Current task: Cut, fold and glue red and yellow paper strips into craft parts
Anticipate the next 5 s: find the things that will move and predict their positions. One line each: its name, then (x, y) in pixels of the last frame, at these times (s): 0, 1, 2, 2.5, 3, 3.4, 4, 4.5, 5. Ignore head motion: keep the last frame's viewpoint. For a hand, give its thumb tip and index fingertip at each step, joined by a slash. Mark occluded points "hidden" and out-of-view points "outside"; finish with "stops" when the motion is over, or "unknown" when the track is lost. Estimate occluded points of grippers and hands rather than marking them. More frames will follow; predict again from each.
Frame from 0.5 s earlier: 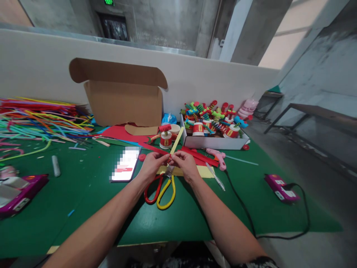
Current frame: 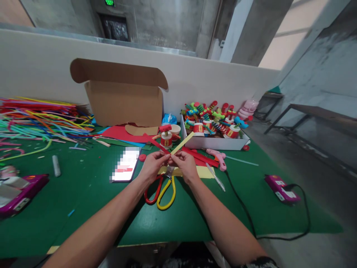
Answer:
red and yellow folded paper strips: (170, 155) (169, 154) (171, 155) (169, 156) (169, 156) (170, 154) (169, 155) (164, 150) (169, 155)
left hand: (171, 154)/(168, 157) (171, 154)/(169, 156) (171, 155)/(170, 155) (171, 155)/(167, 157) (169, 153)/(166, 157) (172, 155)/(169, 158) (171, 153)/(168, 157) (164, 149)/(162, 151) (171, 153)/(168, 155)
right hand: (171, 154)/(173, 156) (172, 155)/(173, 155) (172, 154)/(174, 154) (169, 156)/(172, 157) (169, 156)/(172, 158) (171, 154)/(174, 156) (171, 153)/(171, 156) (191, 142)/(191, 146) (172, 152)/(171, 156)

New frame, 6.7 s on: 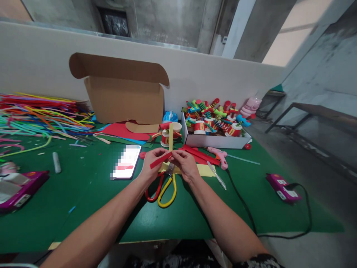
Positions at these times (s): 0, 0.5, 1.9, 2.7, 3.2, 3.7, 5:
right hand: (172, 152)/(172, 152) (172, 153)/(172, 152) (172, 152)/(175, 154) (173, 151)/(174, 152) (174, 150)/(175, 151) (190, 144)/(191, 146) (172, 152)/(172, 152)

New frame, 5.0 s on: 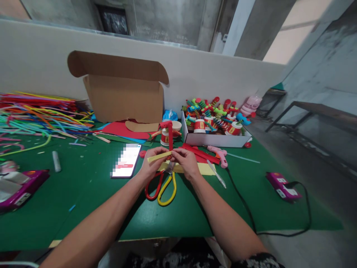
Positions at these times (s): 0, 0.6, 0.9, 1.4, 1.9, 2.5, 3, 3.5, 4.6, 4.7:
right hand: (171, 151)/(171, 151) (170, 151)/(172, 153) (170, 153)/(174, 154) (171, 151)/(175, 153) (173, 151)/(176, 152) (170, 152)/(173, 154) (171, 151)/(171, 153) (187, 141)/(188, 144) (173, 152)/(173, 153) (173, 152)/(173, 153)

